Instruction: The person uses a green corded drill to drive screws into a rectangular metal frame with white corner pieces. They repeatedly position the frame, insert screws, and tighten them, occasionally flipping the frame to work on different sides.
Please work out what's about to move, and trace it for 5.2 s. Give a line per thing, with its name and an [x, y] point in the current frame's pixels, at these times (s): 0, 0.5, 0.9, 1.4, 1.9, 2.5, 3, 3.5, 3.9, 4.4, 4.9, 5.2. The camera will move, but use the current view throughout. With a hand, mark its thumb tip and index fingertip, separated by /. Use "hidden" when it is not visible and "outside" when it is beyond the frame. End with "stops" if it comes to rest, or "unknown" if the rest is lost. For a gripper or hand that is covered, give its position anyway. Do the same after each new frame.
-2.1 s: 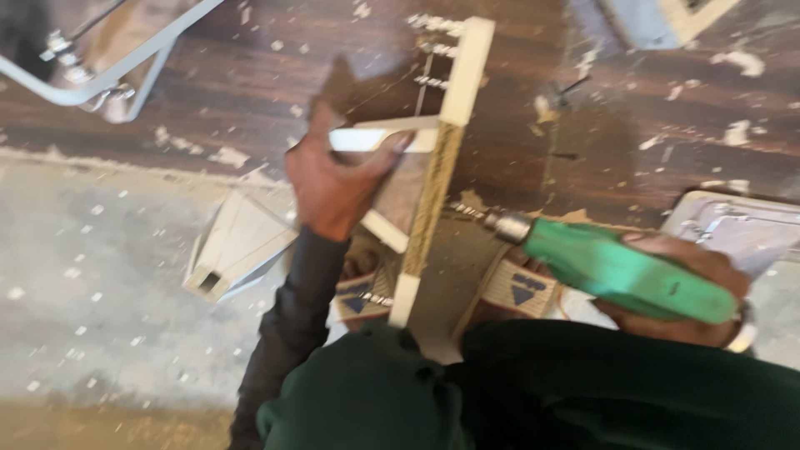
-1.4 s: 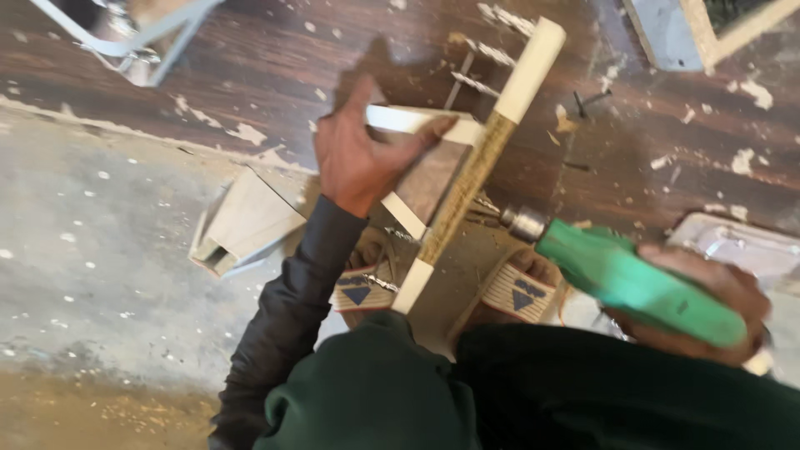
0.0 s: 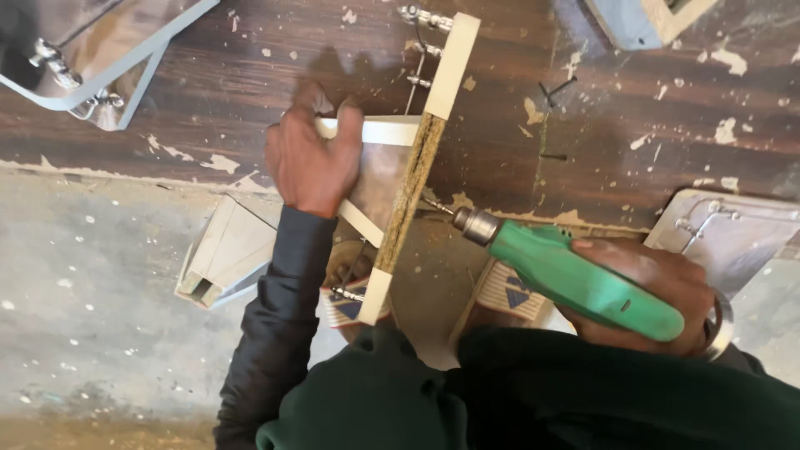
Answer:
green corded drill: [575, 275] [587, 250] [578, 259] [581, 238] [612, 288] stops
railed shelf with wedge bracket attached: [400, 175] [401, 177] [411, 162] [454, 165] [468, 175] [480, 159] [428, 145] [404, 148] [385, 140] [406, 143] [404, 141] [396, 147]
left hand: [350, 106]/[327, 104] [363, 100]/[337, 78] [369, 84]/[341, 91] [387, 96]/[347, 95] [400, 146]/[338, 94] [318, 199]/[308, 99] [316, 125]/[319, 112] [301, 140]/[304, 109] [277, 99]/[283, 77] [308, 102]/[314, 105] [303, 120]/[315, 129] [296, 122]/[311, 133]
right hand: [565, 292]/[589, 242] [577, 286]/[586, 222] [582, 288]/[600, 221] [610, 237]/[597, 192] [572, 196]/[570, 166] [618, 133]/[562, 115] [454, 262]/[488, 201] [548, 90]/[568, 72] [545, 61]/[559, 44] [511, 126]/[496, 103] [512, 140]/[497, 109] [510, 153]/[496, 126]

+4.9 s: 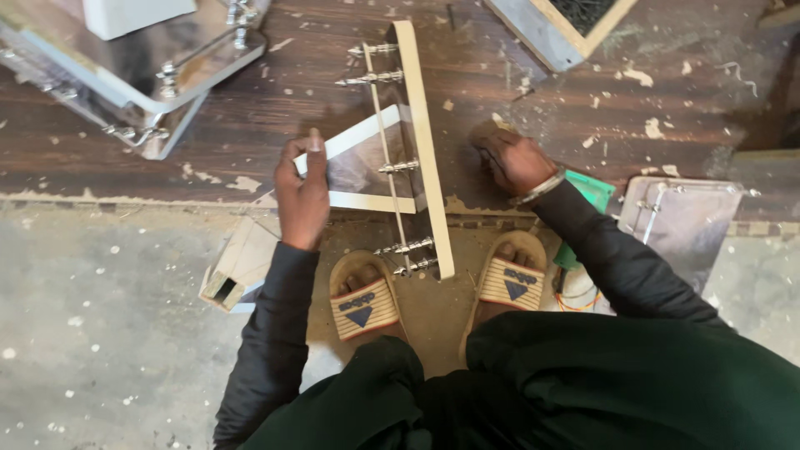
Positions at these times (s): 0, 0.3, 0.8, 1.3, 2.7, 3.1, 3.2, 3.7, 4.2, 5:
green corded drill: [585, 196] [585, 196] [585, 196] [568, 189] [533, 184] [533, 184] [533, 184] [533, 184] [533, 184] [551, 187]
railed shelf with wedge bracket attached: [398, 156] [391, 160] [383, 165] [361, 174] [376, 178] [393, 175] [400, 171] [401, 174] [399, 173] [378, 179]
black screw: hidden hidden [482, 159] [489, 138] [426, 144] [437, 142] [441, 141] [456, 137] [472, 133] [473, 136]
left hand: [316, 141]/[324, 154] [311, 141]/[321, 156] [310, 146]/[318, 156] [290, 149]/[289, 150] [308, 129]/[302, 142] [319, 128]/[307, 140] [323, 130]/[308, 136] [327, 126]/[307, 135] [325, 130]/[309, 139] [317, 135]/[305, 150]
right hand: [484, 156]/[468, 133] [484, 167]/[470, 146] [552, 177]/[585, 135] [562, 215]/[592, 199] [566, 202]/[601, 183] [456, 149]/[441, 135] [456, 148]/[441, 132] [487, 126]/[480, 116] [471, 133]/[474, 127] [558, 210]/[590, 200]

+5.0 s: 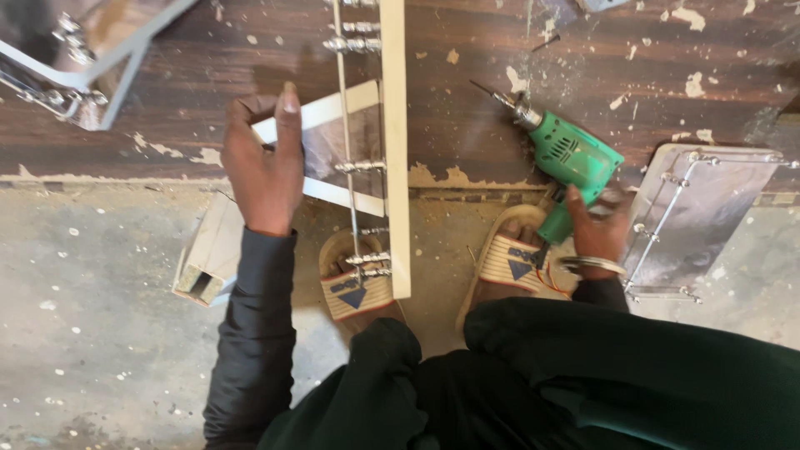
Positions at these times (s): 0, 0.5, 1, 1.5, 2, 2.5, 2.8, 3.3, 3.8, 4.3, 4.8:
green corded drill: [572, 156] [575, 166] [590, 186] [584, 199] [583, 199] [589, 204] [597, 211] [598, 207] [612, 227] [592, 147] [599, 154]
railed shelf with wedge bracket attached: [369, 148] [371, 147] [374, 149] [360, 157] [359, 157] [367, 160] [373, 157] [376, 160] [391, 193] [357, 157] [357, 161]
black screw: [481, 87] [479, 116] [433, 167] [411, 178] [409, 180] [415, 186] [423, 190] [423, 194] [446, 214] [465, 230] [458, 233]
left hand: [290, 95]/[279, 111] [292, 94]/[282, 105] [280, 92]/[278, 83] [280, 95]/[272, 79] [282, 90]/[278, 88] [302, 88]/[281, 92] [307, 94]/[285, 97] [305, 91]/[287, 100] [320, 133]/[320, 114] [264, 92]/[279, 139] [266, 100]/[278, 128]
right hand: [572, 176]/[610, 164] [574, 189]/[579, 174] [598, 218]/[614, 176] [587, 234]/[606, 181] [585, 236]/[601, 181] [592, 245]/[595, 182] [603, 256]/[601, 193] [605, 261]/[602, 203] [603, 280]/[628, 217] [598, 171]/[596, 158] [464, 242]/[463, 229]

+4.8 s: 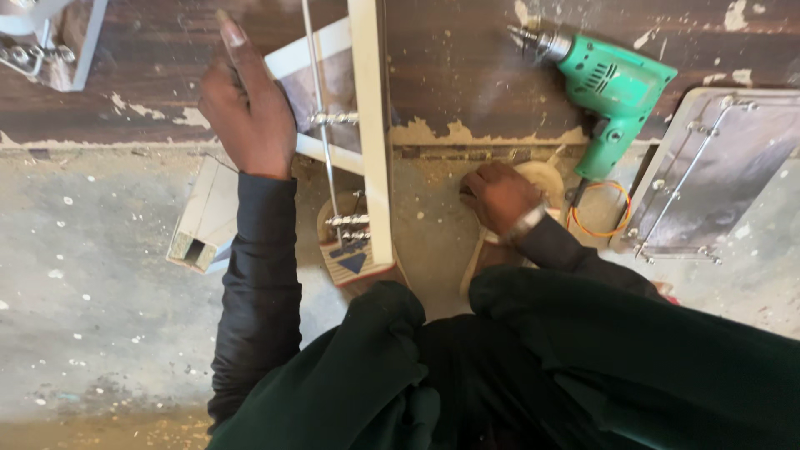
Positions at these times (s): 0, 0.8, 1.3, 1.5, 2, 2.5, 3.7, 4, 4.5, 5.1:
green corded drill: [612, 85] [612, 85] [612, 85] [612, 85] [612, 85] [612, 85] [613, 73] [618, 66] [614, 154] [605, 146]
black screw: [464, 191] [503, 21] [489, 22] hidden hidden hidden [497, 2] [488, 3] [428, 142] [411, 130]
left hand: [236, 38]/[257, 74] [247, 46]/[260, 63] [248, 44]/[265, 78] [248, 45]/[268, 80] [247, 42]/[265, 73] [247, 43]/[268, 72] [262, 49]/[270, 68] [268, 46]/[270, 62] [301, 63]/[271, 49] [306, 60]/[273, 57]
right hand: [471, 201]/[470, 187] [508, 9]/[502, 5] [494, 14]/[500, 5] [490, 17]/[507, 10] [487, 20]/[506, 6] [488, 33]/[504, 16] [586, 95]/[618, 68] [600, 83]/[631, 45] [619, 180]/[647, 122] [605, 180]/[636, 127]

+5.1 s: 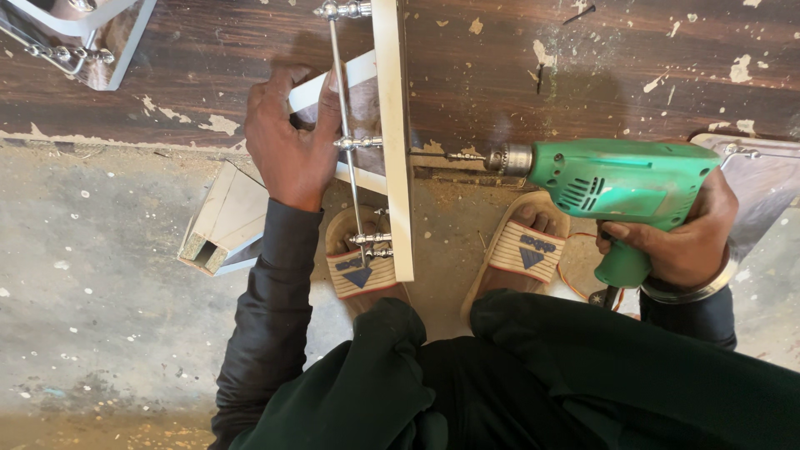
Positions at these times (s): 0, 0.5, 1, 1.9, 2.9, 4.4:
green corded drill: [619, 185] [639, 190] [647, 200] [639, 200] [600, 192] [616, 135]
railed shelf with wedge bracket attached: [375, 131] [386, 135] [395, 136] [408, 133] [382, 133] [372, 29]
left hand: [337, 82]/[305, 76] [348, 80]/[304, 75] [356, 74]/[313, 78] [362, 67]/[316, 66] [344, 76]/[304, 72] [406, 55]/outside
right hand: [614, 216]/[646, 168] [633, 227]/[640, 160] [639, 237]/[661, 158] [631, 253]/[686, 171] [587, 234]/[620, 154] [456, 49]/outside

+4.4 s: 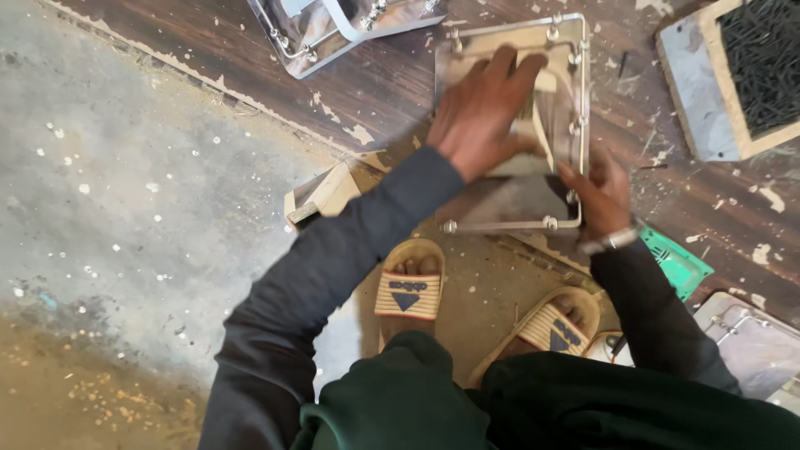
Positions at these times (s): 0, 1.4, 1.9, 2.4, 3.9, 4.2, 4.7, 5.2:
railed shelf with wedge bracket attached: [512, 125] [448, 20] outside [399, 21] stops
loose white wedge bracket: [320, 198] [320, 198] [320, 198] [320, 198] [661, 284] [683, 218] [511, 158] [507, 163]
flat shelf board with metal rail: [750, 344] [750, 344] hidden hidden [783, 381] [797, 379] [602, 163] [586, 180]
railed shelf with wedge bracket attached: hidden outside outside [634, 6] hidden hidden hidden hidden
left hand: [539, 150]/[542, 60] [418, 106]/[378, 58] [417, 15]/outside [314, 28]/[297, 11] [658, 275]/[638, 244] [681, 209]/[661, 177] [493, 148]/[472, 139] [494, 153]/[473, 92]
right hand: [569, 160]/[578, 129] outside unknown

